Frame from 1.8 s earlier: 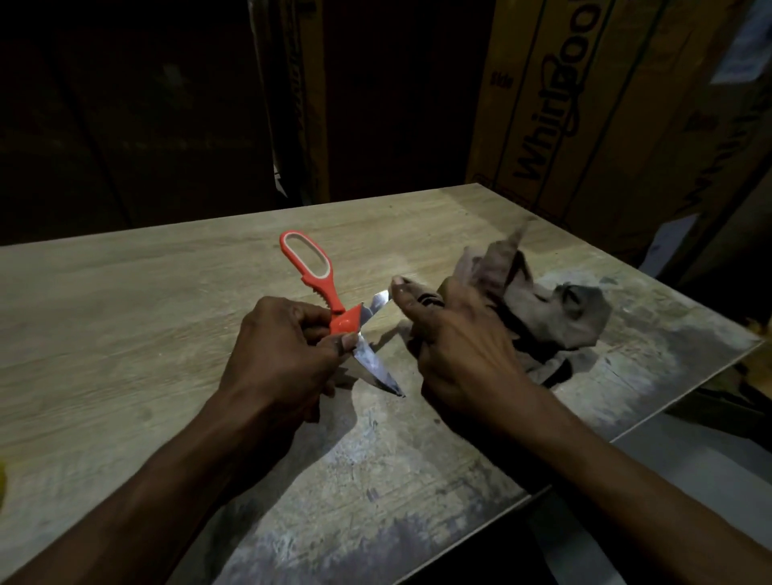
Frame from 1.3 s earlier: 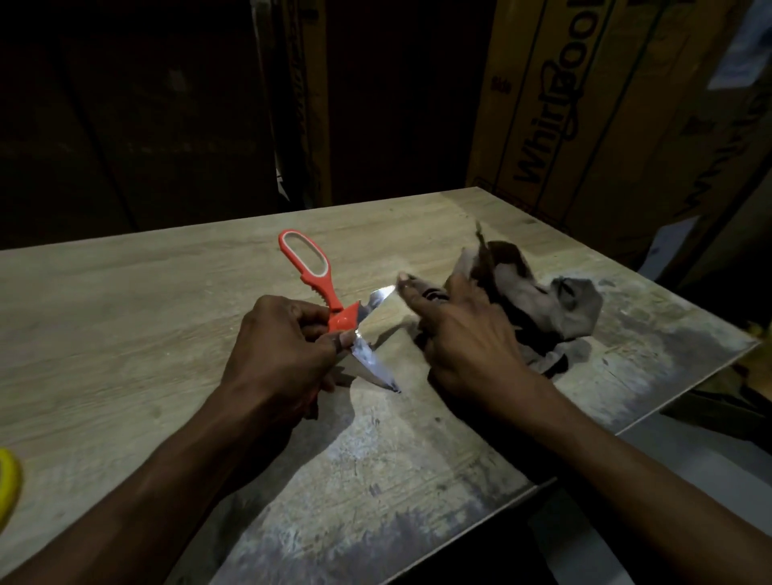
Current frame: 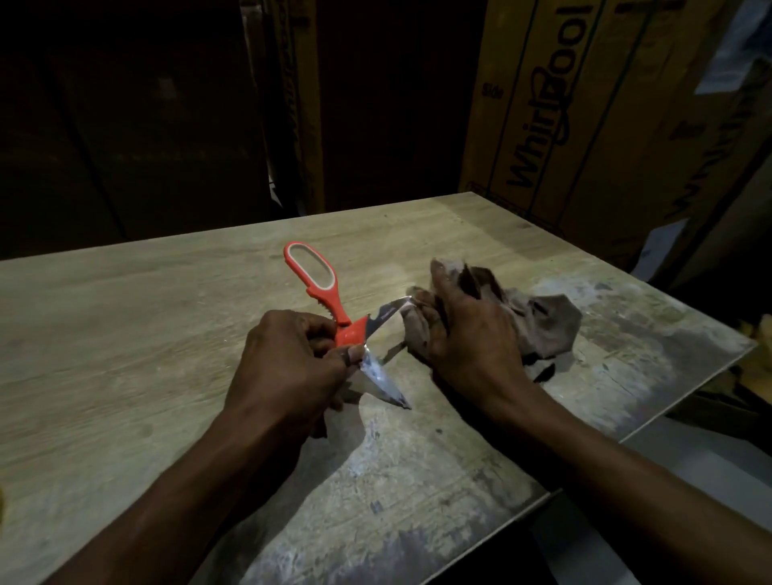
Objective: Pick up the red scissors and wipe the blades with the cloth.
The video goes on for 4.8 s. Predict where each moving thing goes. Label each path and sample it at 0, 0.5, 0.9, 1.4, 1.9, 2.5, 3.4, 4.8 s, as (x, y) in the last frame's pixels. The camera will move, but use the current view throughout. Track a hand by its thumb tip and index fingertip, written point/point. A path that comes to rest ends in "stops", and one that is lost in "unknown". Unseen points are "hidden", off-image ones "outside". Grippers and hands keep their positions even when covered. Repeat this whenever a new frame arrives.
red-handled scissors: (350, 333) (341, 335) (349, 330) (357, 318) (360, 324) (340, 326) (336, 336) (340, 339)
grey-brown cloth: (516, 316) (483, 336) (523, 295) (506, 322) (533, 321) (521, 343) (550, 343) (524, 343)
left hand: (360, 343)/(360, 341) (345, 343)/(356, 341) (354, 343)/(361, 335) (366, 331)/(366, 322) (369, 336)/(371, 336) (334, 338)/(347, 344) (334, 329)/(337, 339) (340, 336)/(335, 347)
right hand: (416, 299)/(435, 247) (365, 365)/(363, 290) (452, 321)/(444, 267) (604, 296)/(604, 290) (675, 213)/(664, 226) (373, 364)/(356, 328) (417, 339)/(413, 333) (356, 358)/(413, 362)

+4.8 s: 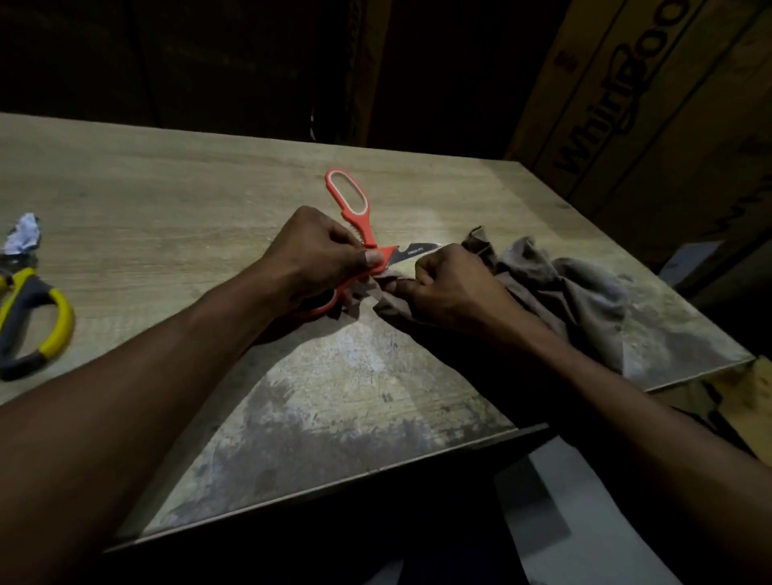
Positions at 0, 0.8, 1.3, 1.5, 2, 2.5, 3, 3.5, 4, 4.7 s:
red-handled scissors: (379, 258) (366, 195) (449, 256) (440, 248) (369, 214) (365, 225) (362, 232) (359, 234) stops
grey-brown cloth: (549, 296) (546, 315) (575, 321) (571, 300) (546, 269) (504, 300) (500, 307) (505, 311) (520, 319) (530, 298)
left hand: (380, 254)/(372, 265) (366, 197)/(368, 208) (459, 259)/(452, 272) (451, 252)/(442, 263) (373, 212)/(373, 227) (373, 215)/(371, 239) (366, 224)/(370, 245) stops
right hand: (388, 279)/(441, 293) (550, 204)/(545, 207) (623, 380)/(612, 414) (639, 304)/(639, 333) (433, 269)/(430, 219) (373, 295)/(375, 239) (366, 302)/(379, 232) (370, 303)/(374, 240) (384, 297)/(394, 242) (404, 296)/(414, 251)

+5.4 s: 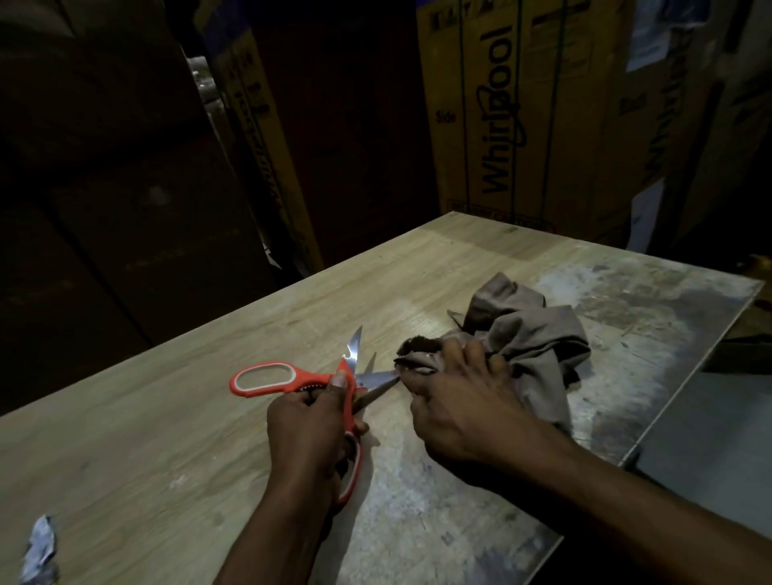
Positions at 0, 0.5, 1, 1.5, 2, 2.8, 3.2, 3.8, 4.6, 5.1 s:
red-handled scissors: (343, 379) (341, 378) (394, 389) (393, 370) (369, 347) (349, 371) (354, 371) (337, 372) (352, 379) (359, 380)
grey-brown cloth: (525, 338) (520, 336) (516, 337) (533, 343) (531, 328) (512, 384) (512, 386) (555, 367) (534, 372) (542, 332)
left hand: (343, 368)/(357, 390) (341, 365)/(356, 387) (395, 382)/(403, 404) (392, 365)/(397, 385) (365, 346)/(379, 356) (357, 354)/(368, 377) (358, 353)/(369, 388) (336, 353)/(349, 376) (352, 364)/(366, 405) (367, 366)/(375, 401)
right hand: (414, 397)/(401, 354) (409, 392)/(398, 349) (494, 303)/(490, 276) (561, 413)/(597, 385) (597, 245)/(613, 265) (374, 452)/(361, 374) (373, 468)/(365, 386) (418, 411)/(425, 367) (382, 440)/(364, 374) (416, 374)/(382, 323)

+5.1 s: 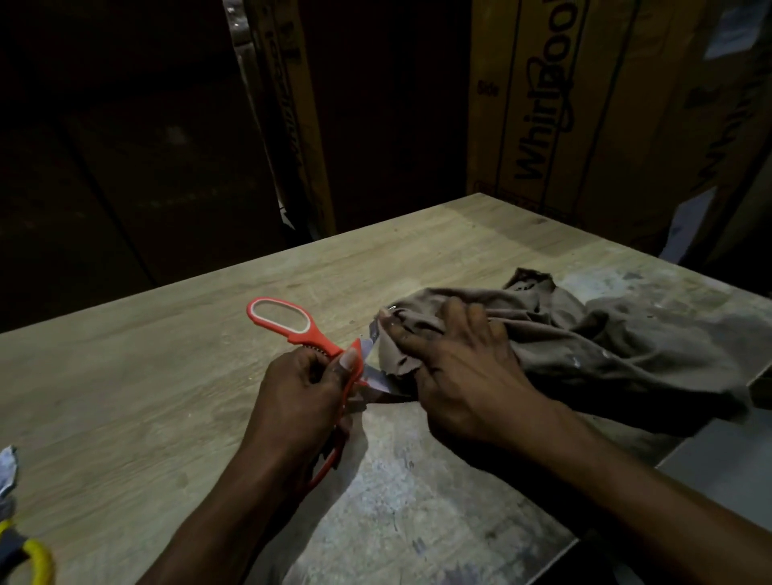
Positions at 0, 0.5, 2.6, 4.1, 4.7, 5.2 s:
red-handled scissors: (350, 359) (351, 350) (370, 483) (351, 358) (313, 325) (301, 330)
grey-brown cloth: (561, 338) (596, 333) (550, 370) (552, 356) (500, 390) (453, 398)
left hand: (360, 345)/(364, 384) (360, 339)/(362, 376) (338, 482)/(342, 491) (376, 355)/(375, 390) (317, 334)/(313, 316) (301, 338)/(300, 318)
right hand: (413, 361)/(385, 301) (465, 323)/(444, 292) (533, 359)/(519, 313) (503, 255)/(497, 247) (380, 295)/(393, 296) (374, 253)/(369, 253)

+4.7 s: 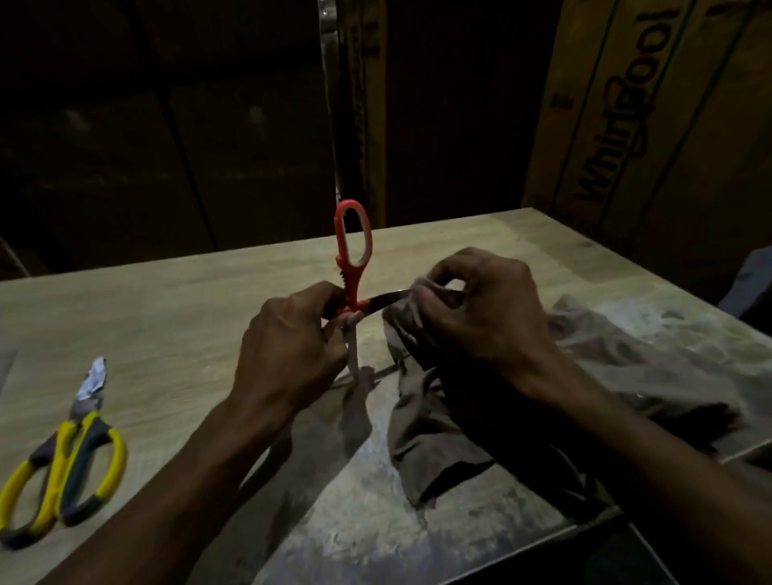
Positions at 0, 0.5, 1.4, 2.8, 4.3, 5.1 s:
red-handled scissors: (352, 305) (337, 306) (325, 301) (281, 284) (350, 305) (358, 309)
grey-brown cloth: (507, 392) (474, 396) (457, 388) (465, 421) (512, 389) (469, 424)
left hand: (354, 313)/(353, 297) (340, 314)/(342, 297) (325, 305)/(337, 311) (287, 280)/(293, 284) (355, 296)/(360, 308) (365, 303)/(371, 321)
right hand: (414, 288)/(426, 292) (415, 251)/(411, 251) (422, 267)/(407, 268) (390, 375)/(398, 397) (351, 352)/(348, 321) (383, 306)/(379, 286)

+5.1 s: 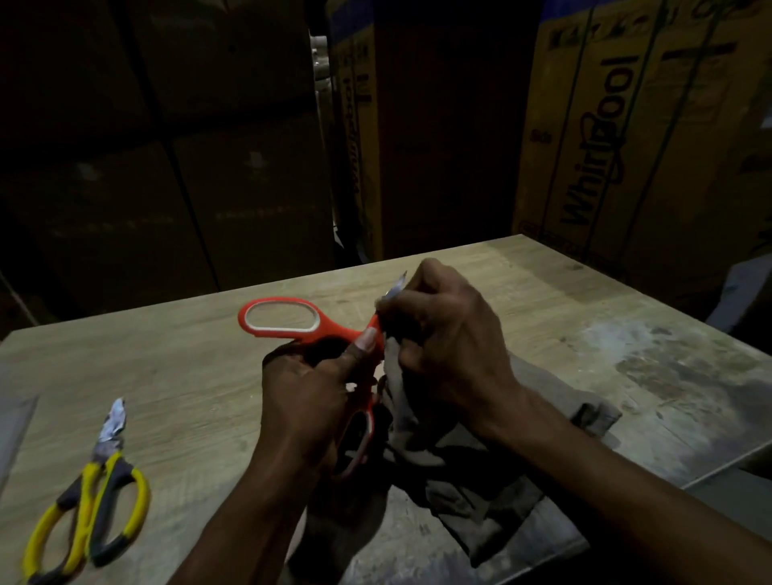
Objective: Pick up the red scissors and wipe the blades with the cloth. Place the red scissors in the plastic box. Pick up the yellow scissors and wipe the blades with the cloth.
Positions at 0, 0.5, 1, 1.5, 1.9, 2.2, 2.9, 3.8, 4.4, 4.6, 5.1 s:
red-handled scissors: (369, 341) (352, 346) (425, 325) (429, 363) (387, 376) (83, 363) outside outside outside outside hidden
grey-brown cloth: (476, 446) (486, 417) (542, 353) stops
yellow and grey scissors: (99, 480) (99, 480) (99, 480) (99, 480) (99, 480) (99, 480) (99, 480) (110, 485) (319, 346) (351, 330) (363, 345)
left hand: (373, 335)/(379, 352) (353, 339)/(357, 348) (421, 315)/(406, 318) (388, 327)/(437, 362) (394, 353)/(403, 353) (127, 346)/(121, 336) outside (95, 411)/(77, 398) (298, 375)/(303, 370) (286, 350)/(306, 348) (325, 340)/(335, 340)
right hand: (390, 337)/(385, 319) (489, 302)/(481, 275) (441, 383)/(432, 382) (490, 368)/(473, 385) (420, 381)/(403, 375) (275, 392)/(269, 388) (168, 439)/(170, 443) (122, 471)/(165, 462) (353, 365)/(333, 368) (418, 350)/(407, 340) (400, 401)/(400, 397)

